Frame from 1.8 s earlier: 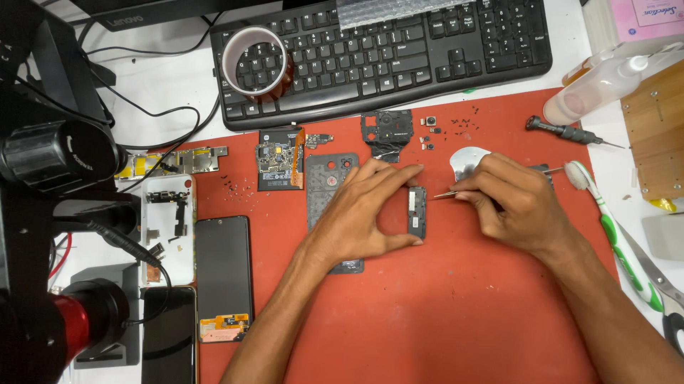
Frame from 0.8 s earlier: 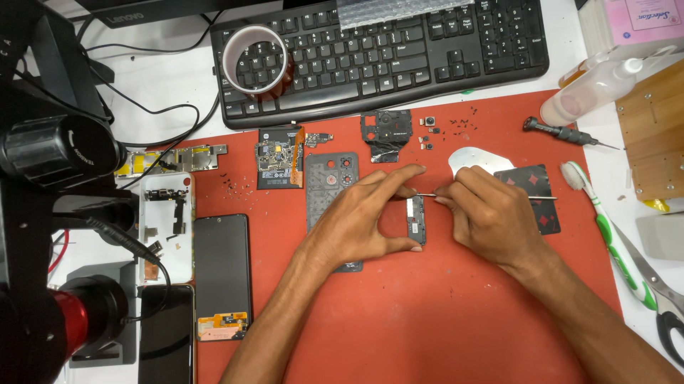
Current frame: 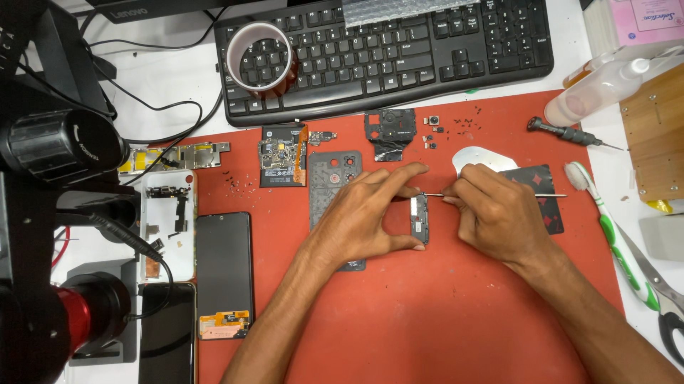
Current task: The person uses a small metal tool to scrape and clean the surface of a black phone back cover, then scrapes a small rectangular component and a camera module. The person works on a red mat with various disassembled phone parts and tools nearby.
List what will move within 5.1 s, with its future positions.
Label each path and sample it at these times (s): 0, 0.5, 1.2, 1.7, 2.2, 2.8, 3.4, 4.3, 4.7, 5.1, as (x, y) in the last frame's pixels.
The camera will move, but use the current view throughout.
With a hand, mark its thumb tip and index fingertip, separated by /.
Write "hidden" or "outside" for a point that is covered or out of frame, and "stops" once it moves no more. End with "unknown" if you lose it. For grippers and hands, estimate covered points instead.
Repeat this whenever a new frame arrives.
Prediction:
metal tweezers: (495, 195) (494, 195) (488, 196) (490, 196) (490, 197) (488, 208) stops
left hand: (416, 251)/(424, 169) (415, 250)/(422, 169) (415, 253)/(426, 170) (413, 249)/(410, 197) stops
right hand: (449, 189)/(460, 202) (449, 189)/(459, 203) (444, 186)/(451, 196) (447, 185)/(449, 191) (447, 188)/(446, 185) (445, 193)/(450, 203) stops

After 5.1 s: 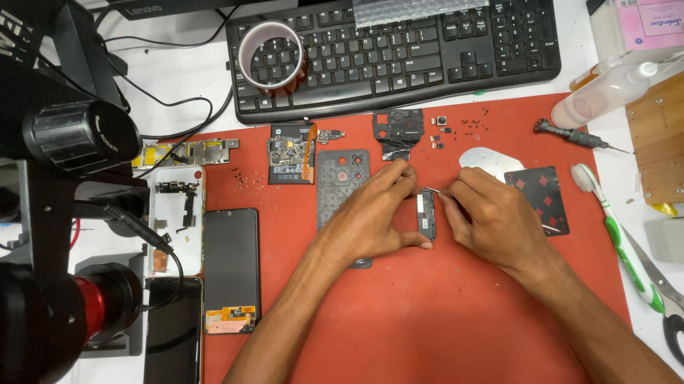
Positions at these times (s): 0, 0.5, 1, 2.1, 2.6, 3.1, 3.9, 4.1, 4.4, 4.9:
metal tweezers: (493, 210) (491, 210) (487, 208) (489, 204) (483, 216) (475, 210) (424, 245) (401, 210) (377, 192) (406, 173)
small black rectangular phone component with white label: (426, 215) (426, 218) (427, 221) (425, 217) (425, 217) (431, 204) (377, 223) (351, 202) (335, 189) (339, 195)
left hand: (419, 248)/(415, 198) (419, 204)/(421, 181) (412, 197)/(425, 195) (238, 172)/(230, 178) (233, 182)/(232, 160) (319, 173)/(331, 154) (357, 220)/(367, 214) (329, 206)/(337, 196) (324, 206)/(327, 180) (320, 206)/(326, 188)
right hand: (447, 193)/(453, 202) (444, 196)/(443, 195) (448, 195)/(436, 196) (460, 191)/(445, 191) (412, 244)/(434, 203) (451, 206)/(446, 205) (396, 237)/(389, 232) (372, 213)/(366, 207) (358, 197)/(355, 189) (385, 170)/(386, 162)

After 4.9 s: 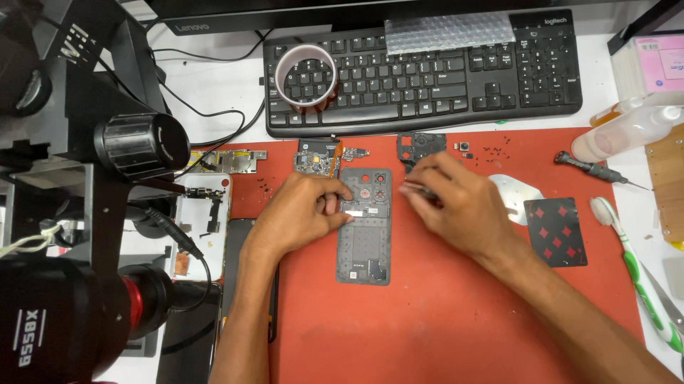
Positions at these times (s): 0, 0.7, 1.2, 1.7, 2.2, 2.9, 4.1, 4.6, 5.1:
metal tweezers: (430, 194) (477, 182) (508, 200) (521, 211) (506, 187) (516, 214) (513, 220) stops
black camera module cover plate: (421, 148) (422, 151) (436, 194) (447, 206) (428, 241) (427, 226) stops
left hand: (343, 221)/(349, 203) (371, 200)/(372, 196) (409, 219)/(414, 163) (422, 215)/(424, 167) (420, 223)/(436, 217) (432, 261)/(440, 215) (428, 242)/(433, 220) stops
right hand: (409, 190)/(410, 183) (439, 172)/(432, 167) (466, 182)/(455, 194) (484, 193)/(467, 202) (490, 165)/(470, 156) (484, 217)/(474, 229) (483, 219)/(478, 241) stops

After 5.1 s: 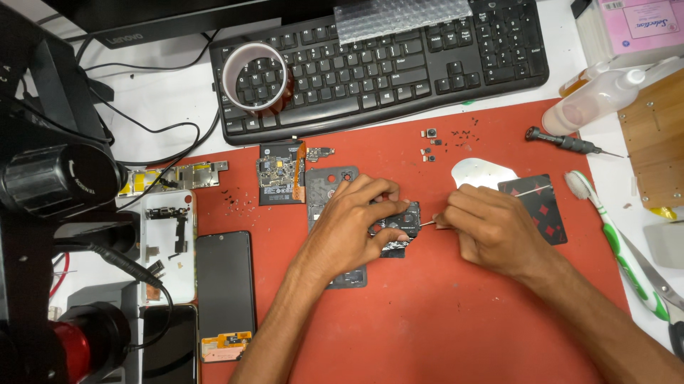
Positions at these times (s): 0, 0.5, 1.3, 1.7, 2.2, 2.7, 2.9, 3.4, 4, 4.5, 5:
metal tweezers: (484, 206) (485, 208) (484, 209) (485, 209) (488, 216) (495, 209) (491, 215) (481, 223) (474, 213) (477, 215) (483, 210)
black camera module cover plate: (397, 226) (397, 225) (396, 226) (396, 227) (395, 226) (397, 227) (407, 238) (412, 241) (399, 238) stops
left hand: (403, 236)/(406, 211) (404, 236)/(405, 212) (404, 236)/(405, 212) (403, 237)/(404, 209) (402, 237)/(404, 211) (406, 237)/(406, 210) (423, 249)/(415, 219) (413, 222)/(417, 223) (275, 178)/(271, 205) (236, 194)/(233, 204) (295, 189)/(289, 192)
right hand: (454, 208)/(452, 231) (459, 212)/(443, 233) (453, 212)/(451, 235) (440, 217)/(448, 230) (452, 214)/(450, 232) (459, 208)/(464, 220) (447, 215)/(449, 221) (448, 216)/(444, 219) (450, 206)/(437, 208) (456, 208)/(446, 208) (459, 202)/(445, 202)

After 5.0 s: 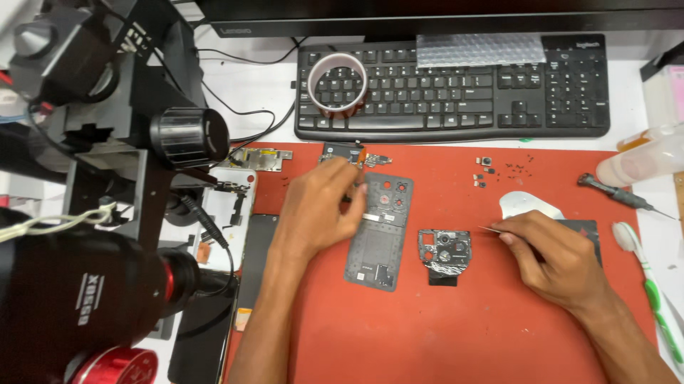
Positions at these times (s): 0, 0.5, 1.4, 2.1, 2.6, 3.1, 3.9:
metal tweezers: (532, 242) (541, 242) (539, 228) (539, 229) (539, 231) (538, 242) (545, 249)
black camera module cover plate: (445, 253) (455, 252) (465, 251) (459, 253) (459, 253) (465, 255) (482, 251)
left hand: (358, 189)/(351, 190) (469, 277)/(458, 233) (479, 269)/(467, 229) (476, 267)/(457, 225) (475, 267)/(461, 233) (478, 268)/(456, 233) (492, 293)/(484, 260)
right hand: (509, 231)/(494, 228) (501, 238)/(494, 236) (527, 233)/(503, 237) (527, 231)/(501, 241) (526, 230)/(502, 239) (502, 240)/(499, 228) (499, 236)/(496, 230)

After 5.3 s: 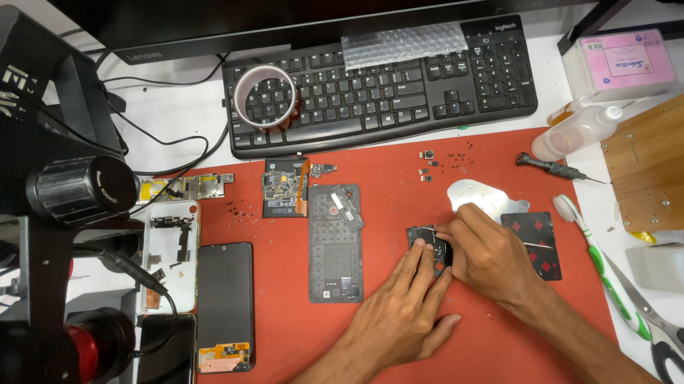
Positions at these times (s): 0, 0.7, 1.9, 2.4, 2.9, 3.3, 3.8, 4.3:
right hand: (451, 222)/(460, 243) (455, 221)/(458, 236) (459, 222)/(444, 231) (455, 222)/(442, 229) (450, 224)/(446, 236) (452, 219)/(443, 227) (452, 221)/(444, 224) (443, 226)/(437, 225)

